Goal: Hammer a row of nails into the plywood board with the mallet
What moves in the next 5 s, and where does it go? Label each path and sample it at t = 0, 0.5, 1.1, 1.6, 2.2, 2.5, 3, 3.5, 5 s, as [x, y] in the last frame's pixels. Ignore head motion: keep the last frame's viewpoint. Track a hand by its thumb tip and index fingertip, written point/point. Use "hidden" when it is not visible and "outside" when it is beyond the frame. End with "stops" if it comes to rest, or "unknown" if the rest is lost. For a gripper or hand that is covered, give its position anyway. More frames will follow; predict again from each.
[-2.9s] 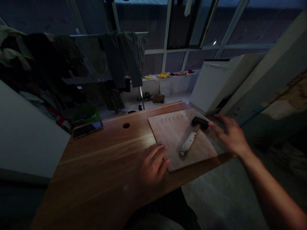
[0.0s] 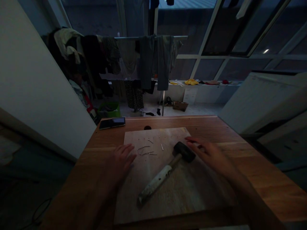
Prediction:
plywood board: [164, 169] [129, 170] [139, 169] [172, 158] stops
black-headed mallet with white handle: [168, 169] [168, 169] [168, 169] [168, 169] [209, 168] [208, 152] [204, 151] [210, 153] [209, 152]
small metal nail: [162, 147] [162, 147] [162, 147] [162, 147] [174, 140] [180, 136] [185, 135] [190, 133] [189, 129]
left hand: [134, 153]/[135, 148] [97, 163]/[98, 158] [104, 160]/[106, 156] [152, 151]/[154, 149] [173, 149]/[171, 148] [178, 141]/[181, 141] [187, 136]/[189, 139] [186, 138]/[190, 134] [170, 135]/[167, 135]
right hand: [188, 145]/[183, 142] [171, 164]/[168, 154] [174, 164]/[171, 155] [194, 163]/[190, 158] [198, 159]/[198, 154] [200, 145]/[201, 134] [195, 145]/[193, 141] [200, 142]/[202, 141] [200, 140]/[199, 146]

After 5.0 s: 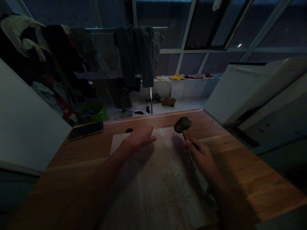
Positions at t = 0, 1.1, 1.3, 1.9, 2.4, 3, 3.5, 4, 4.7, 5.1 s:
black-headed mallet with white handle: [193, 156] [186, 154] [188, 154] [184, 146] [182, 149] [180, 150] [179, 151] stops
small metal nail: hidden [150, 135] [153, 133] [160, 126] [160, 129] stops
left hand: [154, 137]/[151, 137] [146, 138]/[149, 137] [146, 139]/[148, 140] [162, 129]/[165, 127] [161, 131]/[164, 130] [161, 131]/[163, 129] [161, 132]/[164, 127] [142, 142]/[140, 139] [152, 133]/[154, 135] [155, 133]/[158, 133]
right hand: [184, 140]/[185, 146] [179, 139]/[179, 140] [177, 135]/[178, 137] [172, 126]/[172, 129] [171, 129]/[172, 132] [170, 130]/[167, 131] [166, 132]/[165, 135] stops

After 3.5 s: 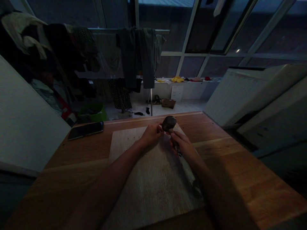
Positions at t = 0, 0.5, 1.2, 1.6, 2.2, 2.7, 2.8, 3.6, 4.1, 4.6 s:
black-headed mallet with white handle: [180, 153] [180, 153] [180, 154] [179, 154] [174, 155] [173, 157] [174, 157] [176, 155] stops
left hand: [163, 134]/[165, 129] [143, 143]/[142, 141] [154, 134]/[155, 137] [156, 135]/[159, 135] [157, 134]/[157, 135] [158, 135]/[159, 135] [159, 135]/[159, 134] [142, 155]/[141, 151] [147, 136]/[148, 138] [151, 135]/[152, 138]
right hand: [169, 133]/[167, 136] [170, 133]/[168, 135] [170, 133]/[167, 134] [169, 134]/[166, 135] [165, 137]/[164, 138] [163, 138]/[163, 142] [162, 139]/[163, 142] [167, 136]/[164, 136] stops

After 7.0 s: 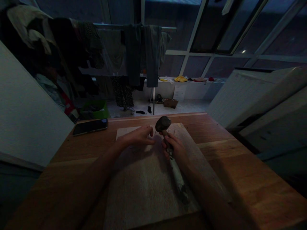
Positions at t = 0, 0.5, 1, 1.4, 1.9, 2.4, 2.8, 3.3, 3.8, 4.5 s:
black-headed mallet with white handle: [171, 156] [172, 156] [172, 156] [169, 156] [166, 157] [166, 157] [168, 156] [169, 156] [170, 157] [161, 155]
left hand: [153, 143]/[152, 138] [147, 144]/[146, 144] [146, 135]/[147, 138] [148, 134]/[148, 134] [147, 134]/[149, 135] [147, 135]/[151, 135] [137, 147]/[135, 145] [139, 136]/[139, 136] [141, 136]/[142, 138] [144, 136]/[145, 136]
right hand: [163, 136]/[160, 135] [164, 136]/[161, 135] [164, 136]/[161, 135] [161, 136]/[158, 135] [156, 137]/[156, 139] [156, 138]/[154, 140] [160, 136]/[156, 135] [161, 136]/[157, 135] [161, 136]/[157, 135] [153, 134]/[150, 133]

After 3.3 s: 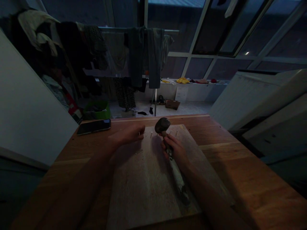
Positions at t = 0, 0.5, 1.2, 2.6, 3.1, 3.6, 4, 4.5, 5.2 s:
black-headed mallet with white handle: [171, 157] [171, 158] [163, 156] [160, 157] [162, 157] [161, 158] [159, 158] [157, 160] [160, 158]
left hand: [141, 137]/[142, 137] [143, 136]/[144, 139] [146, 136]/[147, 136] [144, 140]/[142, 139] [138, 142]/[138, 142] unknown
right hand: [163, 137]/[159, 136] [163, 137]/[159, 136] [155, 135]/[152, 134] [153, 137]/[153, 140] [154, 136]/[152, 137] [153, 137]/[151, 138] [151, 137]/[150, 139] [147, 139]/[146, 142] [152, 137]/[151, 138]

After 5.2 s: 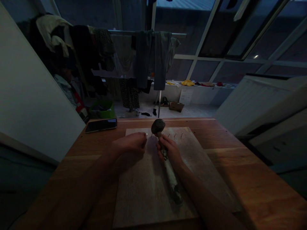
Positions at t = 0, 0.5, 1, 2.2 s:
left hand: [141, 151]/[141, 149] [137, 139]/[138, 140] [141, 139]/[141, 140] [142, 138]/[142, 135]

